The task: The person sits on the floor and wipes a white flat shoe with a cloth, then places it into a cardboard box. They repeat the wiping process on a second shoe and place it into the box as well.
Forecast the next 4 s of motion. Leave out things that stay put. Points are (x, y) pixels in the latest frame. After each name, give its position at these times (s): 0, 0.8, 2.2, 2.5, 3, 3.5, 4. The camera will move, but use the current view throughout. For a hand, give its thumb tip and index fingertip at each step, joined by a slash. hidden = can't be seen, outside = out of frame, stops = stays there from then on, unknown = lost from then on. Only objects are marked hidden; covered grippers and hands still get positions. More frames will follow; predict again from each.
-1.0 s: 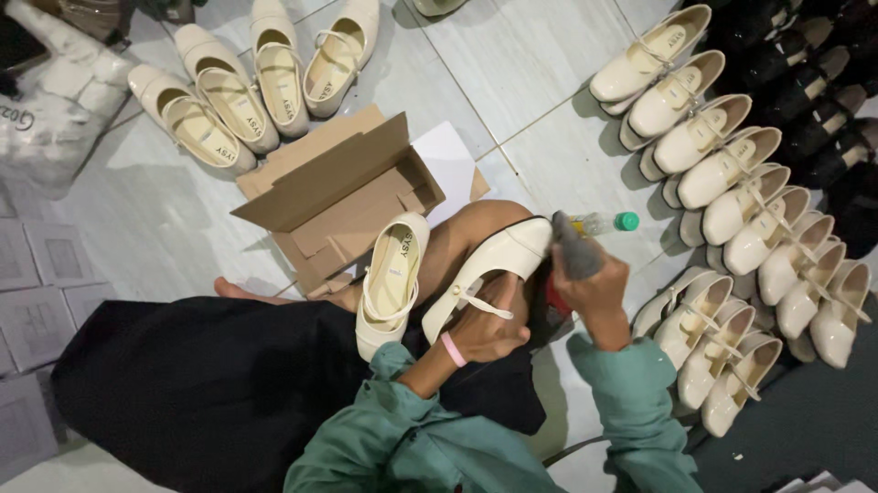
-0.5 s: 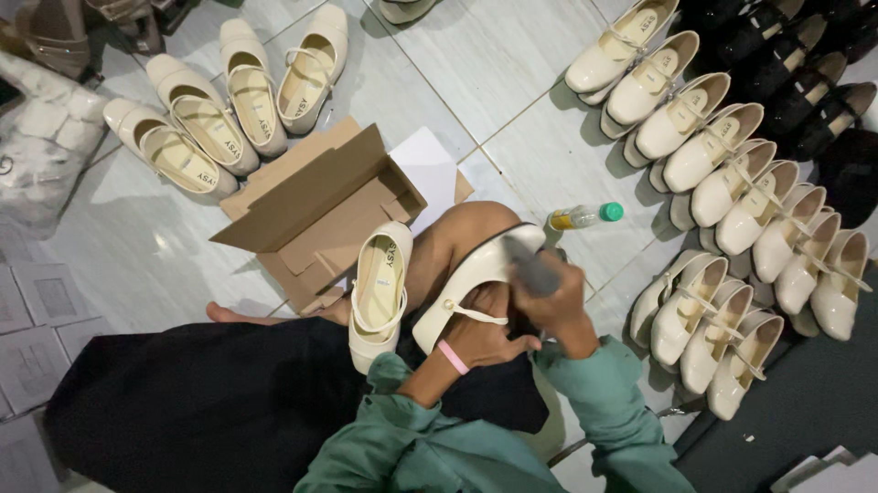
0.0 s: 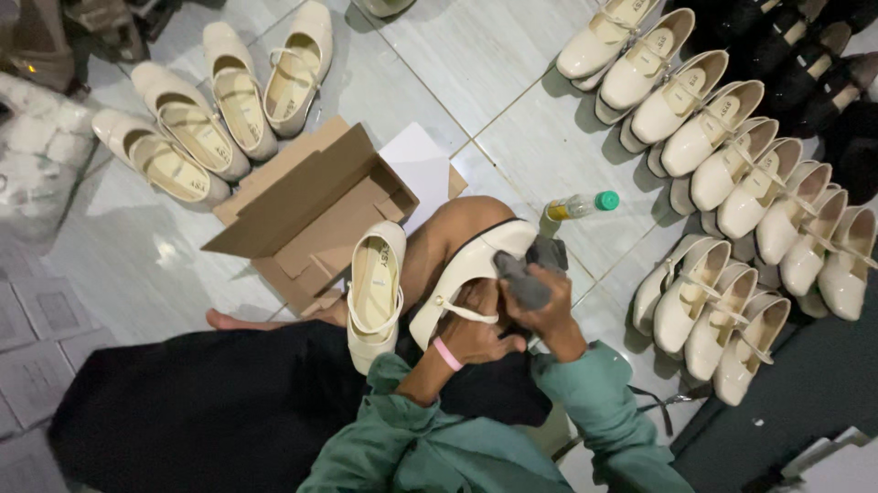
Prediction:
white flat shoe with strap: (471, 274) (453, 320) (431, 315) (158, 367) (208, 439) (253, 397) (289, 398)
grey wiping cloth: (524, 282) (537, 346) (552, 314) (520, 290) stops
left hand: (526, 345)/(503, 278) (503, 384)/(496, 314) (429, 357)/(424, 293) (127, 467)/(146, 375) (246, 473)/(210, 424) (269, 434)/(250, 385) (356, 401)/(321, 380)
right hand: (509, 284)/(527, 276) (477, 341)/(513, 332) (509, 316)/(540, 309) (584, 321)/(596, 320) (382, 384)/(357, 381) (368, 398)/(353, 396) (363, 403)/(341, 390)

